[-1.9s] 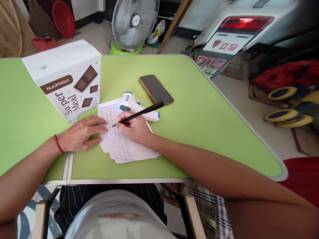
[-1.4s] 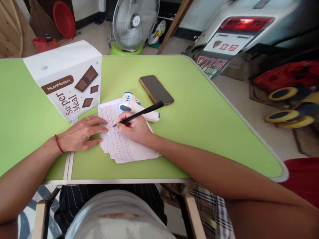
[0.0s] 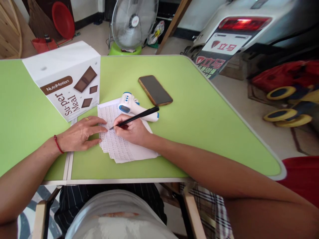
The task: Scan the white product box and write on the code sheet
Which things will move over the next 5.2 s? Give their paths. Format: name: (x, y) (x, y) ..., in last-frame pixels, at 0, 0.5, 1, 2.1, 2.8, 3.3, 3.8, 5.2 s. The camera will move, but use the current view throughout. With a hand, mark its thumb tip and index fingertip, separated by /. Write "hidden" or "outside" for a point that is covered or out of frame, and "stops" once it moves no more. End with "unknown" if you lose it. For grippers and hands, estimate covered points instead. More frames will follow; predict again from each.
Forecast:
black pen: (135, 118) (137, 116) (135, 116) (134, 121) (137, 119) (136, 119) (137, 117) (131, 134)
left hand: (102, 139)/(108, 132) (101, 140)/(107, 133) (102, 140)/(107, 133) (102, 139)/(107, 133) (101, 140)/(107, 133) (101, 140)/(108, 133) (101, 140)/(107, 133) (80, 107)/(65, 86)
right hand: (116, 129)/(115, 128) (117, 128)/(117, 128) (117, 129)/(117, 128) (116, 132)/(115, 132) (117, 130)/(117, 130) (117, 131)/(117, 130) (118, 129)/(118, 128) (133, 115)/(134, 108)

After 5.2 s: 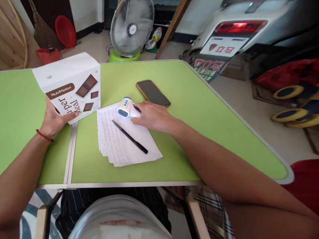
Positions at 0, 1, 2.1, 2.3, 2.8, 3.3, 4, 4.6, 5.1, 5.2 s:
white NutriMotion product box: (72, 88) (85, 97) (85, 97) (85, 97) (85, 98) (77, 89) (72, 89) stops
black pen: (131, 137) (131, 137) (131, 137) (131, 137) (131, 137) (131, 137) (131, 137) (145, 128) (149, 136) (147, 136)
white and blue handheld scanner: (130, 110) (114, 132) (114, 133) (114, 133) (115, 133) (115, 122) (131, 110) (134, 111) stops
left hand: (81, 113)/(67, 94) (87, 119)/(80, 105) (88, 119)/(80, 105) (88, 119)/(80, 105) (87, 120)/(79, 106) (81, 115)/(71, 102) (78, 117)/(32, 98) (104, 146)/(107, 126) stops
right hand: (133, 119)/(134, 112) (106, 143)/(108, 139) (104, 144)/(109, 143) (104, 144)/(109, 143) (105, 143)/(109, 142) (114, 135)/(113, 127) (133, 118)/(134, 113) (139, 127)/(145, 130) (139, 129)/(145, 134) (138, 129)/(145, 133)

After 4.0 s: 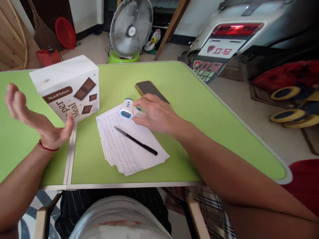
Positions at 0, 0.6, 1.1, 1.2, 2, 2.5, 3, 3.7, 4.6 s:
black pen: (136, 141) (144, 129) (148, 136) (147, 137) (133, 131) (136, 129) (143, 122) (145, 118) (183, 155)
stack of paper code sheets: (128, 141) (128, 141) (128, 141) (128, 141) (122, 141) (122, 142) stops
left hand: (77, 118)/(31, 99) (104, 146)/(106, 127) (104, 148)/(107, 128) (104, 148)/(107, 127) (102, 148)/(104, 129) (104, 150)/(104, 128) (110, 149)/(108, 126) (112, 150)/(112, 122) (108, 150)/(109, 122)
right hand: (133, 119)/(133, 113) (138, 127)/(144, 131) (138, 130)/(145, 134) (137, 130)/(144, 134) (127, 123)/(120, 113) (120, 123)/(115, 127) (119, 123)/(117, 125) (122, 116)/(117, 122) (161, 145)/(156, 139)

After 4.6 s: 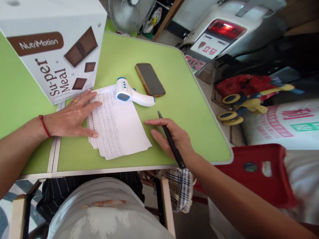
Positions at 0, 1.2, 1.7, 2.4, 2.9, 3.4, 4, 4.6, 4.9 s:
black pen: (170, 141) (138, 105) (133, 107) (130, 113) stops
left hand: (100, 135)/(102, 103) (99, 140)/(102, 109) (102, 128)/(101, 110) (101, 132)/(100, 107) (101, 132)/(100, 107) (100, 131)/(93, 117) (94, 132)/(96, 131) (92, 133)/(96, 130) (91, 134)/(96, 130)
right hand: (153, 131)/(149, 125) (110, 107)/(106, 109) (108, 120)/(106, 120) (107, 119)/(109, 122) (108, 120)/(110, 122) (108, 120)/(111, 122) (109, 119)/(111, 123) stops

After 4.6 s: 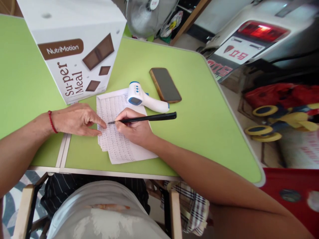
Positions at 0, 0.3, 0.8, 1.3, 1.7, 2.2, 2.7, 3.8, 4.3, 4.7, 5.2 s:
right hand: (118, 122)/(120, 126) (118, 122)/(120, 127) (118, 122)/(120, 126) (119, 123)/(121, 126) (119, 123)/(121, 126) (118, 124)/(120, 127) (119, 123)/(121, 127) (119, 118)/(119, 118) (119, 120)/(119, 122) stops

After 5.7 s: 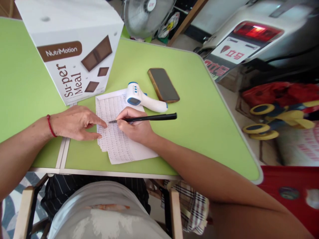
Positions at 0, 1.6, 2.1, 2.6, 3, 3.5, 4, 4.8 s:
white NutriMotion product box: (74, 50) (74, 50) (74, 50) (74, 50) (71, 50) (85, 54) (94, 70) (97, 63)
black pen: (143, 118) (144, 118) (139, 129) (125, 134) (125, 134) (125, 134) (125, 134) hidden
white and blue handheld scanner: (143, 99) (143, 99) (143, 99) (143, 99) (135, 95) (135, 116) (125, 116) (127, 120)
right hand: (119, 122)/(119, 124) (121, 121)/(122, 124) (121, 118)/(115, 120) (140, 106)/(131, 96) (139, 105)/(137, 92) (123, 135)/(122, 127) (114, 130)/(115, 126) (114, 134)/(115, 131)

